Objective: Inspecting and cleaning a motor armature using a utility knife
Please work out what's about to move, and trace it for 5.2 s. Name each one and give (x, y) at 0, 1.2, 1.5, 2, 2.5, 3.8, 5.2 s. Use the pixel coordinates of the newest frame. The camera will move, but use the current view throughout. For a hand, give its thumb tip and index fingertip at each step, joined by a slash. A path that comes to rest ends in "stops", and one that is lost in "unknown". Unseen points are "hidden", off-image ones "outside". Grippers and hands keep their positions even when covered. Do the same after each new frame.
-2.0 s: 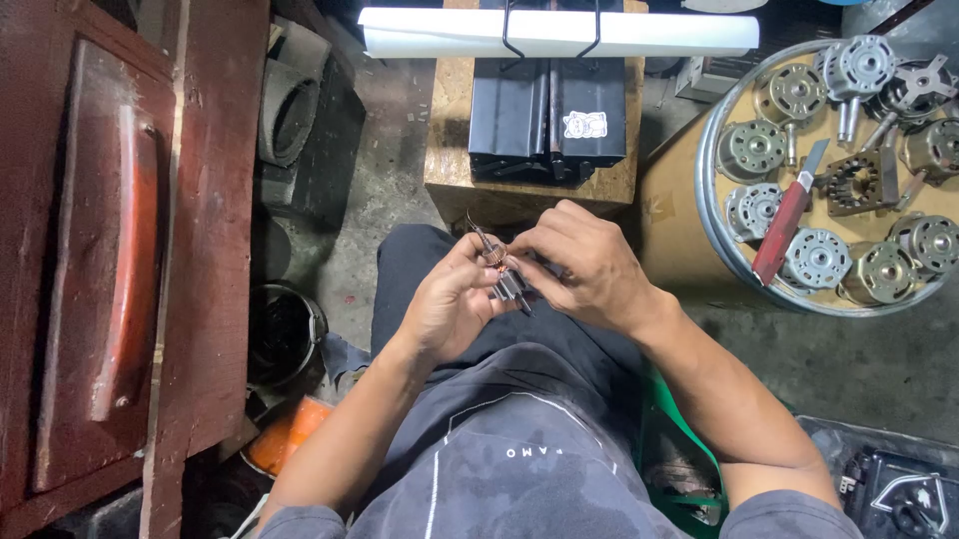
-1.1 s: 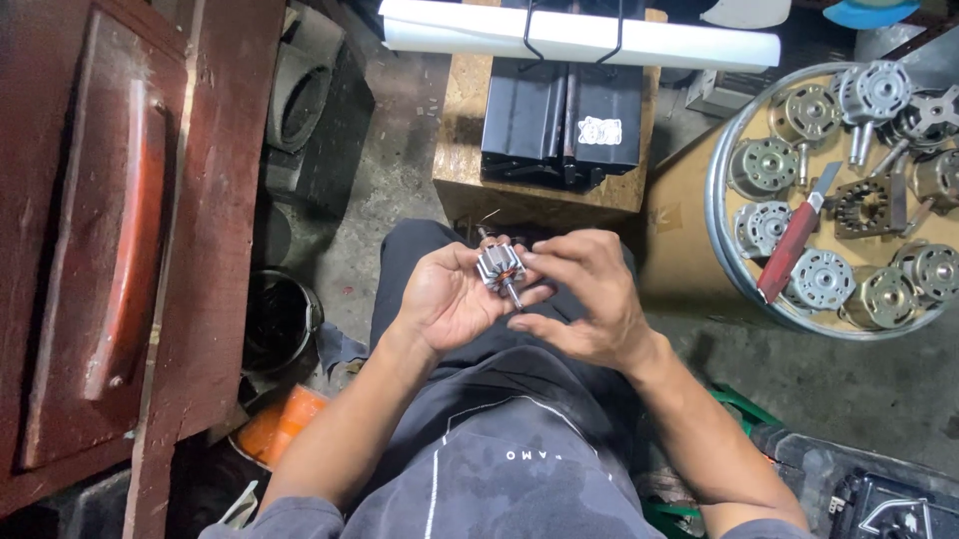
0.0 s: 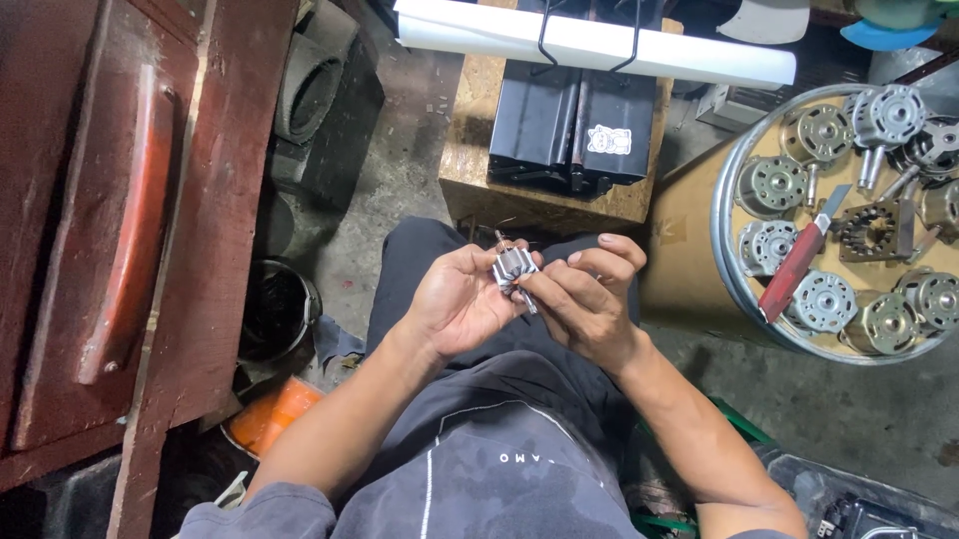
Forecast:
small motor armature with copper windings: (512, 266) (520, 271) (521, 286) (518, 296) (519, 288) (511, 265) (515, 274)
left hand: (495, 260)/(512, 245) (499, 260)/(533, 242) (506, 273)/(534, 254) (504, 292)/(533, 266) (528, 318)/(532, 263) (498, 259)/(516, 242) (517, 251)/(511, 262)
right hand: (526, 290)/(526, 278) (536, 302)/(532, 290) (560, 268)/(556, 232) (545, 276)/(550, 276) (550, 278)/(554, 269) (542, 291)/(533, 282) (548, 277)/(538, 274)

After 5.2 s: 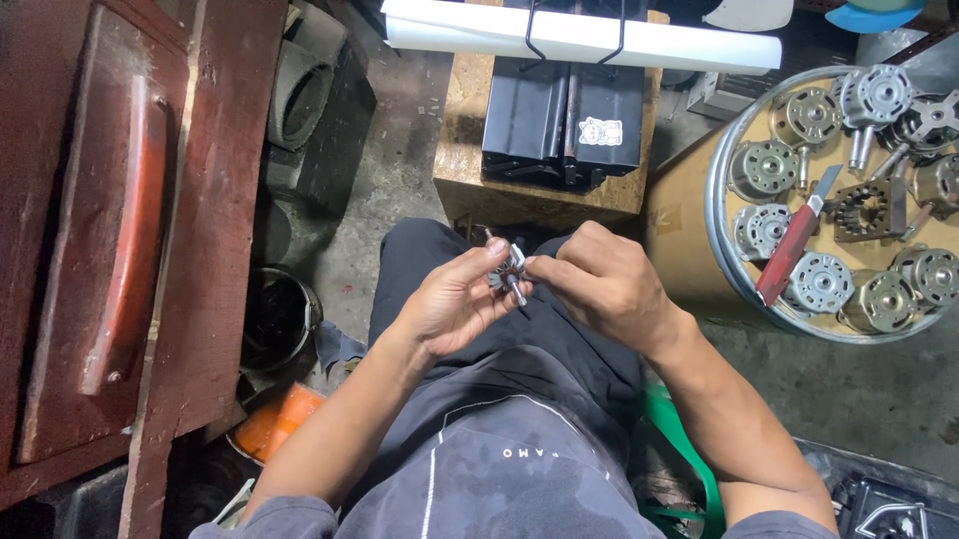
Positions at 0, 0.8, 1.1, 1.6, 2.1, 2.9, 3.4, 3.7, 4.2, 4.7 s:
small motor armature with copper windings: (506, 268) (515, 279) (520, 279) (521, 280) (522, 286) (504, 255) (507, 253) (509, 256) (508, 273) (514, 279)
left hand: (508, 246)/(503, 258) (532, 288)/(511, 253) (538, 305)/(515, 252) (516, 306)/(524, 251) (512, 309)/(525, 259) (488, 276)/(512, 229) (489, 276)/(517, 234) (492, 265)/(517, 239) (496, 263)/(505, 255) (504, 265)/(501, 263)
right hand: (538, 269)/(529, 267) (539, 256)/(538, 256) (542, 256)/(542, 254) (552, 255)/(562, 259) (557, 257)/(569, 262) (545, 280)/(537, 275) (546, 282)/(536, 276) (545, 277)/(534, 274) (536, 273)/(527, 269) (535, 255)/(531, 251)

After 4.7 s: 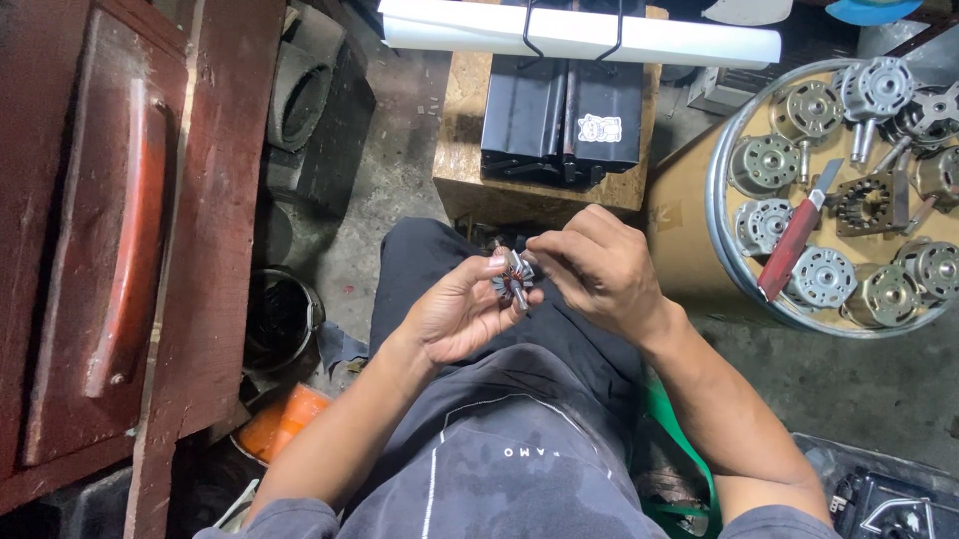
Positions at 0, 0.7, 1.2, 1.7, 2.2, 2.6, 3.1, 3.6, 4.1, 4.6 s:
small motor armature with copper windings: (512, 275) (514, 280) (513, 278) (518, 280) (517, 284) (507, 278) (505, 256) (507, 257) stops
left hand: (503, 261)/(500, 259) (519, 288)/(512, 261) (524, 303)/(512, 252) (513, 303)/(521, 252) (508, 308)/(518, 261) (494, 298)/(509, 246) (485, 277)/(509, 238) (488, 271)/(518, 244) (488, 260)/(517, 247) (489, 260)/(513, 255)
right hand: (533, 250)/(529, 247) (528, 255)/(527, 261) (534, 257)/(533, 257) (544, 252)/(552, 257) (550, 253)/(560, 255) (550, 261)/(557, 261) (543, 281)/(538, 275) (544, 282)/(537, 273) (543, 279)/(535, 271) (535, 269)/(526, 267)

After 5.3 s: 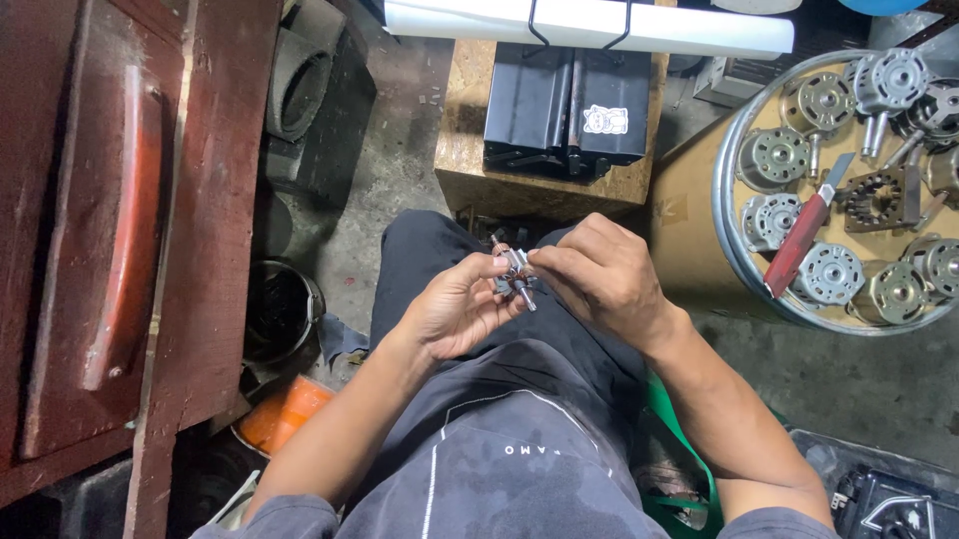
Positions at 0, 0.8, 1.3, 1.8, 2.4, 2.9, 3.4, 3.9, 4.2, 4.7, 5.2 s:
small motor armature with copper windings: (514, 273) (520, 280) (518, 281) (521, 277) (520, 284) (513, 280) (505, 254) (505, 254) (502, 257) (510, 269) (516, 272)
left hand: (506, 260)/(515, 258) (516, 276)/(516, 266) (522, 299)/(516, 261) (510, 301)/(526, 250) (508, 306)/(524, 261) (501, 303)/(514, 249) (486, 276)/(510, 231) (487, 264)/(501, 235) (492, 257)/(499, 245) (508, 259)/(511, 256) (513, 275)/(519, 255)
right hand: (534, 260)/(532, 258) (536, 256)/(534, 254) (537, 255)/(538, 255) (548, 250)/(560, 255) (554, 254)/(566, 259) (555, 265)/(562, 267) (543, 284)/(538, 278) (538, 274)/(527, 272) (533, 274)/(522, 272) (535, 253)/(536, 250) (534, 247)/(538, 246)

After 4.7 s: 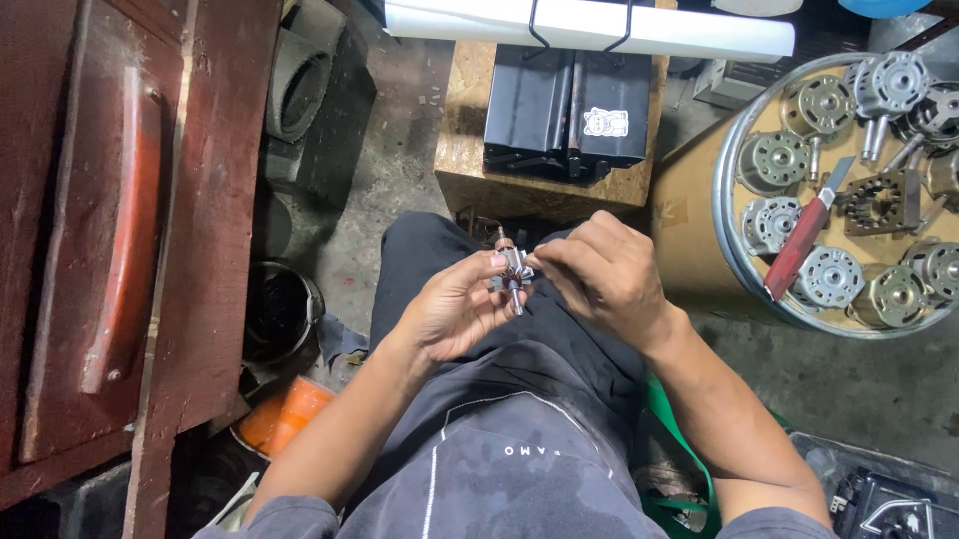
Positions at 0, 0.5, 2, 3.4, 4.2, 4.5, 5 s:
left hand: (509, 260)/(512, 257) (514, 276)/(520, 255) (502, 304)/(516, 255) (494, 257)/(498, 254) (513, 273)/(516, 261) (521, 289)/(525, 259) (510, 296)/(524, 254)
right hand: (536, 254)/(537, 251) (535, 248)/(539, 247) (550, 263)/(562, 269) (533, 278)/(528, 279) (542, 249)/(544, 249) (539, 251)/(543, 249) (537, 262)/(544, 261)

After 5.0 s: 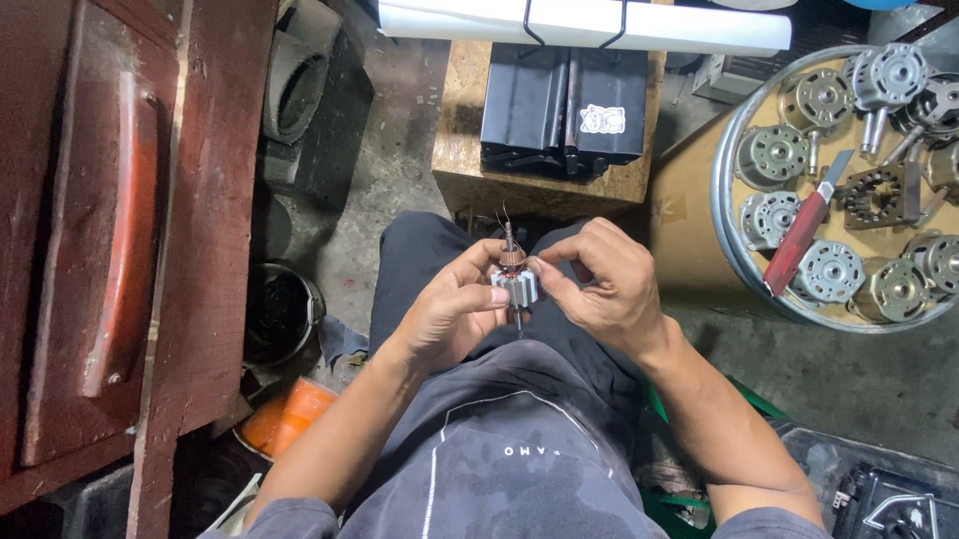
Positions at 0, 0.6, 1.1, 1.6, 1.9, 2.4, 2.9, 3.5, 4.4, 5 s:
small motor armature with copper windings: (515, 283) (516, 282) (522, 287) (526, 282) (518, 259) (525, 253) (547, 251) (556, 247) stops
left hand: (506, 294)/(520, 253) (520, 297)/(526, 250) (524, 311)/(531, 247) (536, 309)/(541, 245) (532, 277)/(517, 222) (545, 276)/(525, 223) (512, 242)/(520, 232) (513, 239)/(512, 234) (513, 239)/(515, 235) (521, 240)/(521, 237)
right hand: (533, 259)/(540, 259) (542, 258)/(551, 257) (552, 255)/(558, 251) (556, 243)/(554, 218) (518, 295)/(536, 241) (519, 282)/(535, 233) (554, 272)/(548, 241) (565, 265)/(555, 243) (563, 267)/(557, 247) (558, 271)/(555, 246)

